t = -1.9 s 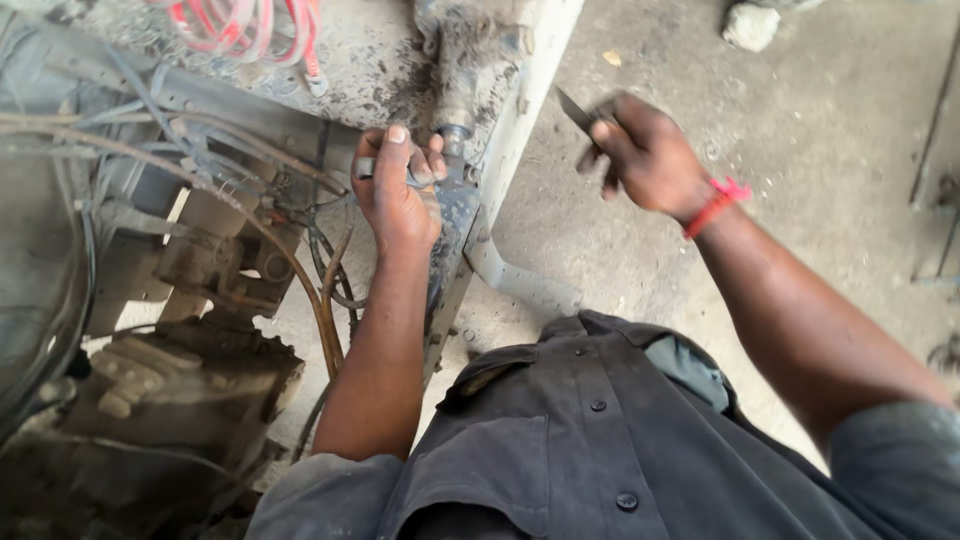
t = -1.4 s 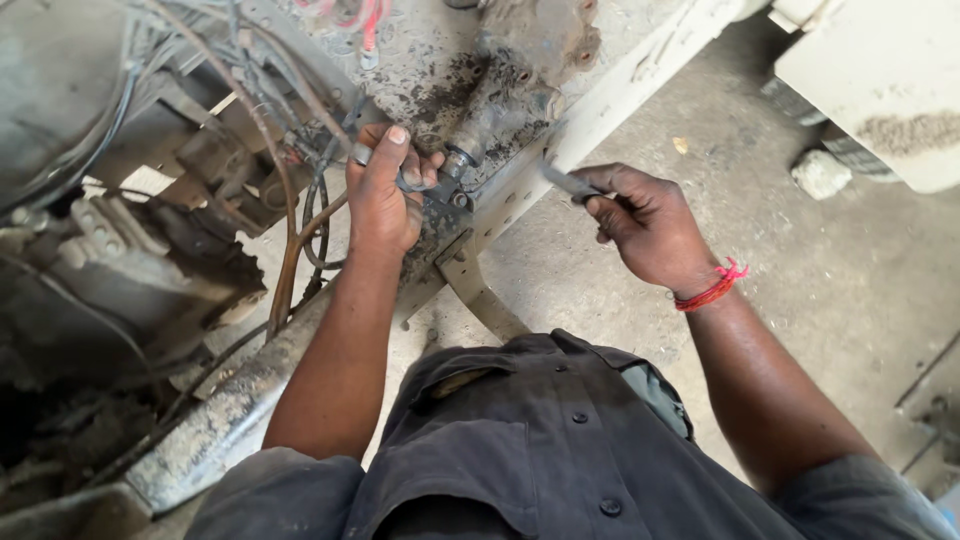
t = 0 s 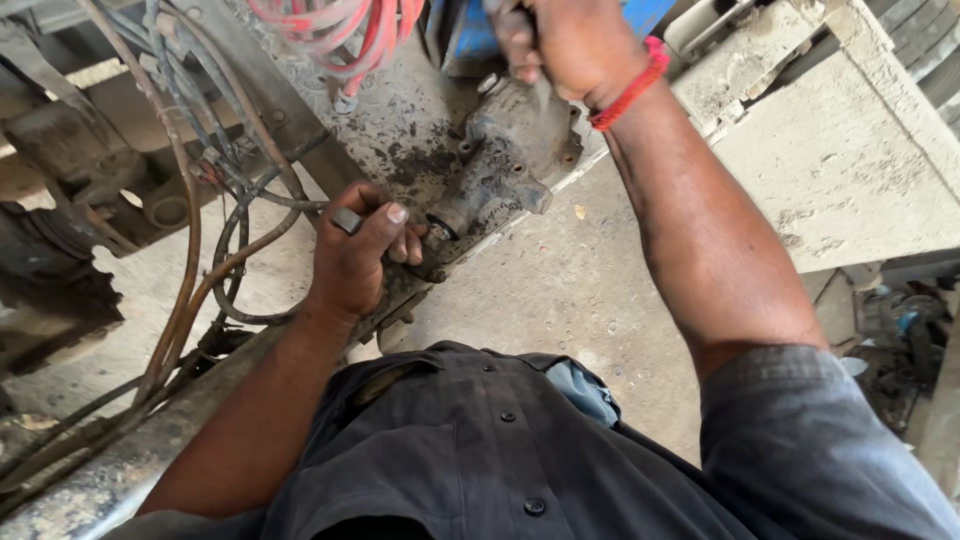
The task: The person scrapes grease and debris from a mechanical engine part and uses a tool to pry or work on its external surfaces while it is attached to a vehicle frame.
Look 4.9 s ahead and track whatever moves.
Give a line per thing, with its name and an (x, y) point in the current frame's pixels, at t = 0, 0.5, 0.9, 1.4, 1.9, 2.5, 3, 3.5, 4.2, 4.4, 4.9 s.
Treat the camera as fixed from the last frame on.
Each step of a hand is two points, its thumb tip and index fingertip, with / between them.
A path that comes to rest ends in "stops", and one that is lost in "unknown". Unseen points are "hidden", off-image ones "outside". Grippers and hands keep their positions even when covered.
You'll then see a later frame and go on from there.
yellow-handled utility knife: (535, 52) (482, 71) (523, 65) (562, 77) (637, 48) (663, 34) (561, 36) outside (596, 7) (668, 35) (646, 84)
greasy metal housing with shaft and lever: (507, 150) (504, 165) (513, 161) (526, 161) (548, 154) (530, 142) (536, 126) (524, 118) (524, 124) (528, 122) (519, 119)
left hand: (397, 208)/(394, 219) (398, 210)/(401, 217) (389, 203)/(388, 220) (390, 199)/(386, 220) (403, 223)/(407, 233) (367, 186)/(366, 195) (482, 212)/(454, 172) (470, 209)/(446, 173) (477, 216)/(451, 174) stops
right hand: outside/(510, 22) (472, 34)/(494, 71) (486, 0)/(482, 36) outside/(534, 19) outside/(675, 14) outside/(689, 21) outside outside outside outside/(683, 2) (711, 45)/(606, 108)

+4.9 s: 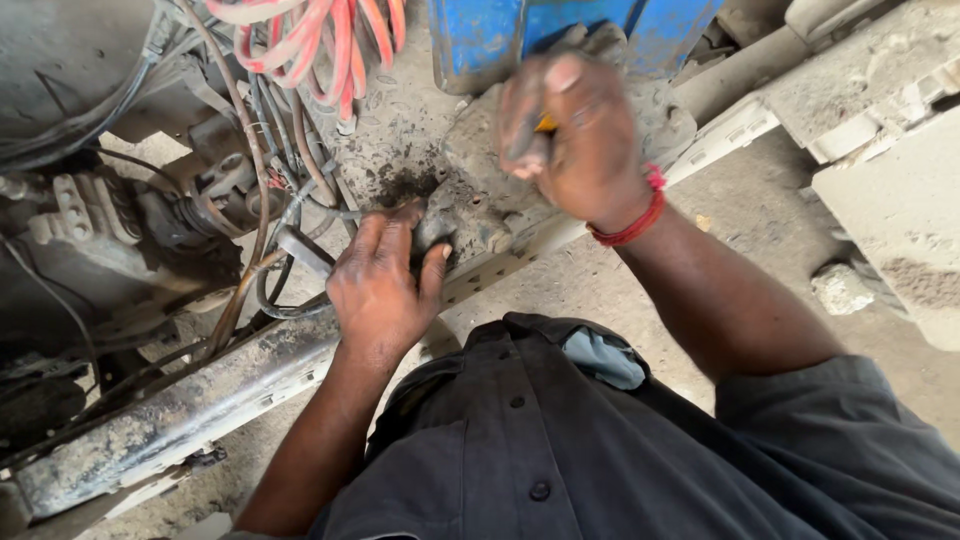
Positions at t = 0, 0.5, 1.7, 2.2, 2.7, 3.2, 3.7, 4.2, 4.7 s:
yellow-handled utility knife: (537, 123) (498, 153) (507, 161) (486, 142) (484, 193) (576, 88) (637, 85) (626, 104) (612, 97)
greasy metal housing with shaft and lever: (483, 162) (481, 193) (476, 167) (479, 168) (465, 184) (486, 145) stops
left hand: (444, 249)/(416, 208) (447, 244)/(423, 205) (437, 228)/(400, 202) (439, 222)/(402, 197) (433, 223)/(397, 195) (432, 223)/(396, 201) stops
right hand: (573, 81)/(521, 148) (489, 108)/(485, 171) (537, 99)/(518, 157) (481, 77)/(485, 141) (490, 161)/(488, 191) outside/(586, 49) (720, 7)/(656, 63) (718, 22)/(656, 64) (677, 2)/(626, 77)

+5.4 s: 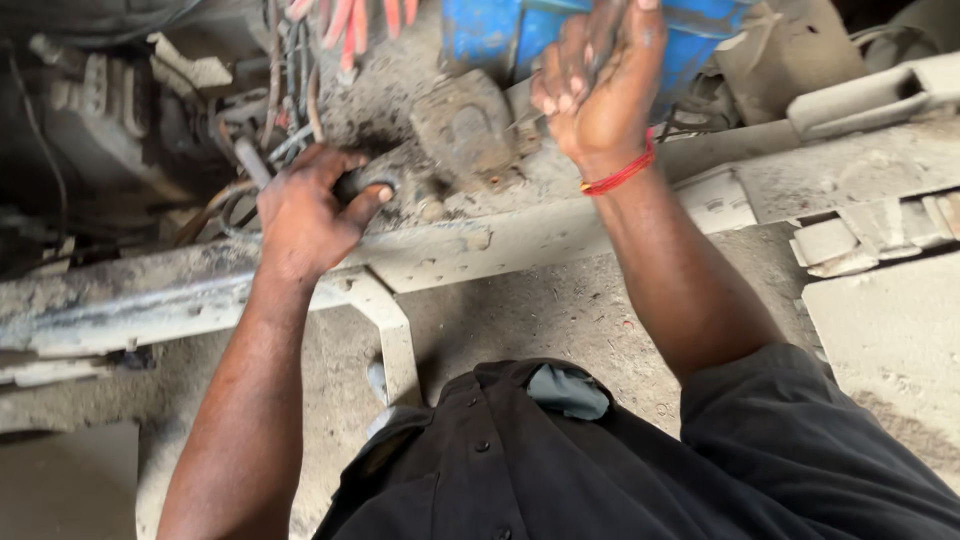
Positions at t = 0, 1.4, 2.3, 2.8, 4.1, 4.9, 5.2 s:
yellow-handled utility knife: (597, 63) (552, 54) (535, 44) (526, 57) (605, 114) (648, 102) (621, 140)
right hand: outside/(603, 70) outside/(563, 67) outside/(545, 44) outside/(531, 24) (650, 79)/(612, 126) (745, 68)/(676, 96) (696, 91)/(649, 128)

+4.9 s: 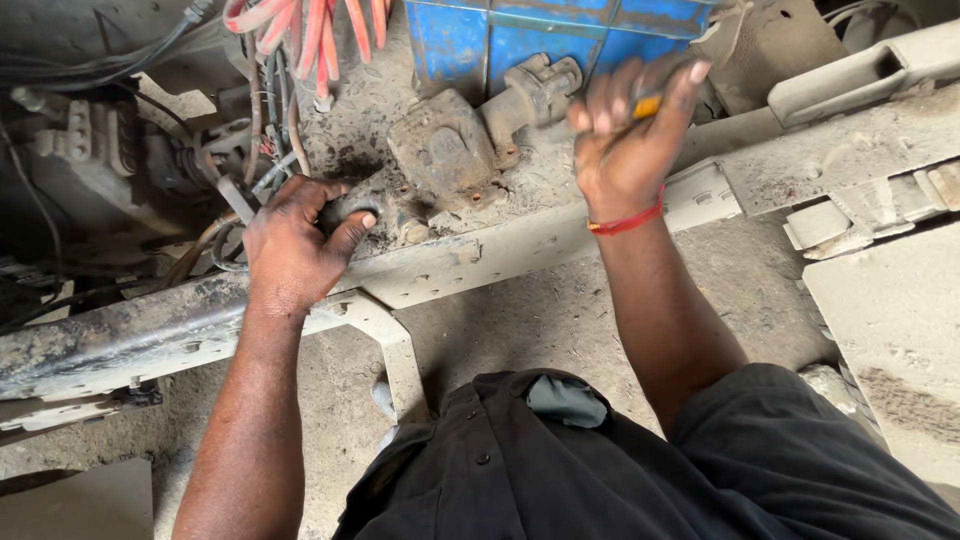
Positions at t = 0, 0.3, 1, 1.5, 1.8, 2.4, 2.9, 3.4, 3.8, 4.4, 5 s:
yellow-handled utility knife: (618, 111) (595, 149) (560, 207) (579, 168) (529, 209) (553, 206) (595, 166) (616, 153) (600, 121) (539, 165) (523, 128)
greasy metal housing with shaft and lever: (442, 153) (447, 158) (445, 148) (448, 161) (451, 170) (465, 167) (464, 162) (468, 173) (462, 162) (460, 157) (453, 157)
left hand: (377, 223)/(344, 193) (379, 224)/(347, 195) (377, 219)/(348, 191) (382, 228)/(359, 201) (388, 230)/(360, 199) (397, 232)/(367, 204) (398, 232)/(370, 204) (395, 233)/(371, 205) (396, 232)/(366, 202) (397, 230)/(369, 201) (389, 225)/(355, 207)
right hand: (706, 74)/(644, 103) (663, 98)/(621, 136) (545, 218)/(526, 202) (666, 111)/(576, 150) (593, 186)/(540, 224) (597, 182)/(560, 215) (643, 125)/(597, 174) (658, 90)/(618, 145) (660, 69)/(611, 123) (594, 122)/(560, 175) (549, 73)/(534, 114)

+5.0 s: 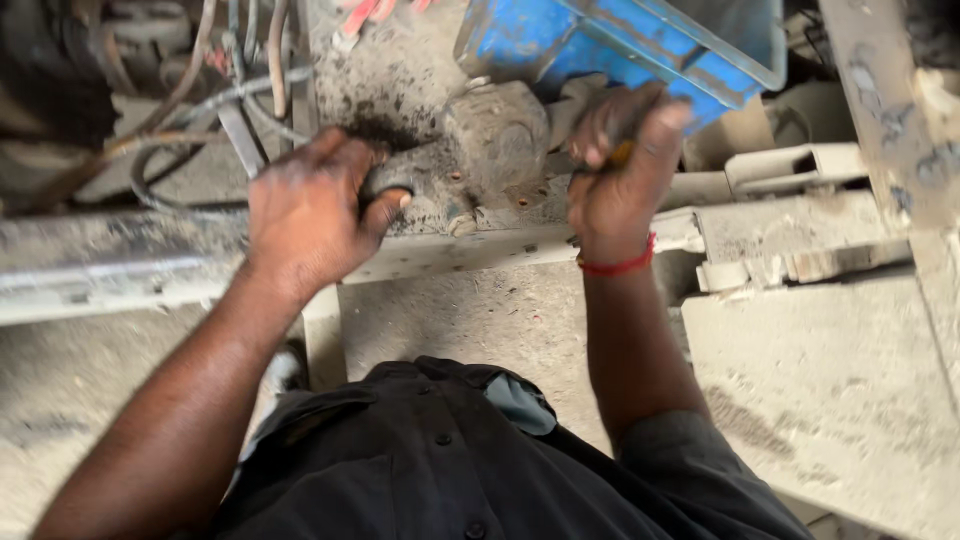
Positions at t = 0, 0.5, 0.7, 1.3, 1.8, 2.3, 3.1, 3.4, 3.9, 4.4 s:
yellow-handled utility knife: (612, 153) (600, 165) (619, 157) (584, 125) (573, 162) (550, 188) (582, 163) (563, 147) (559, 142) (531, 208)
greasy metal housing with shaft and lever: (492, 147) (485, 138) (474, 136) (472, 133) (471, 137) (469, 142) (468, 138) stops
left hand: (403, 202)/(364, 170) (396, 198)/(377, 153) (389, 196)/(374, 156) (383, 203)/(368, 162) (378, 201)/(361, 158) (372, 203)/(356, 163) (374, 200)/(356, 161) (378, 200)/(359, 160) (369, 200)/(349, 161) (373, 195)/(353, 156)
right hand: (671, 115)/(621, 141) (564, 154)/(577, 154) (585, 139)/(602, 134) (548, 138)/(560, 126) (541, 158)/(546, 156) (530, 183)/(540, 178) (535, 171)/(546, 158) (522, 168)/(532, 155) (506, 175)/(518, 162) (507, 205)/(508, 198)

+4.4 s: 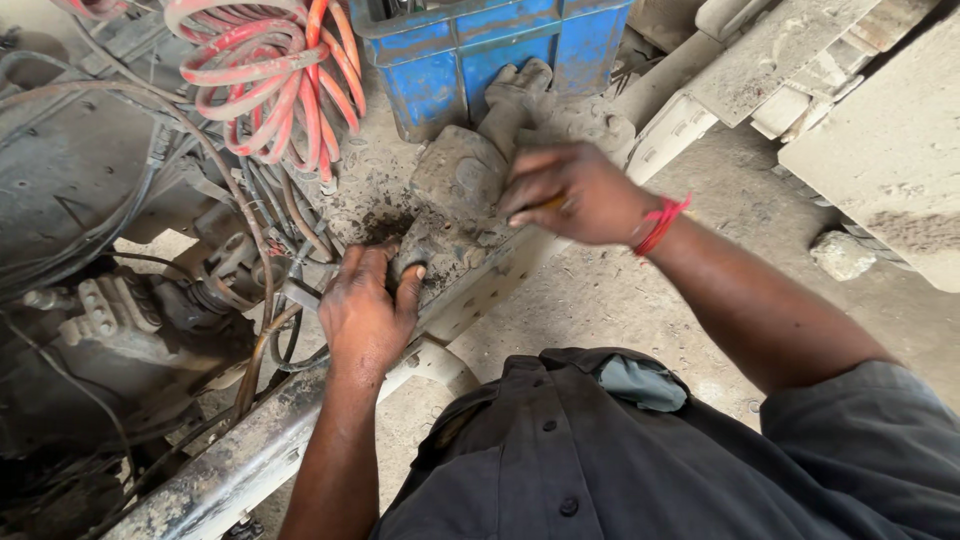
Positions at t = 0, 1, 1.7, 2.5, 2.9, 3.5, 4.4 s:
yellow-handled utility knife: (534, 208) (553, 140) (574, 135) (548, 114) (550, 128) (563, 135) (552, 119)
right hand: (514, 217)/(512, 212) (534, 166)/(538, 165) (544, 158)/(540, 157) (527, 144)/(539, 149) (527, 154)/(530, 154) (526, 143)/(535, 141) (519, 120)/(528, 116)

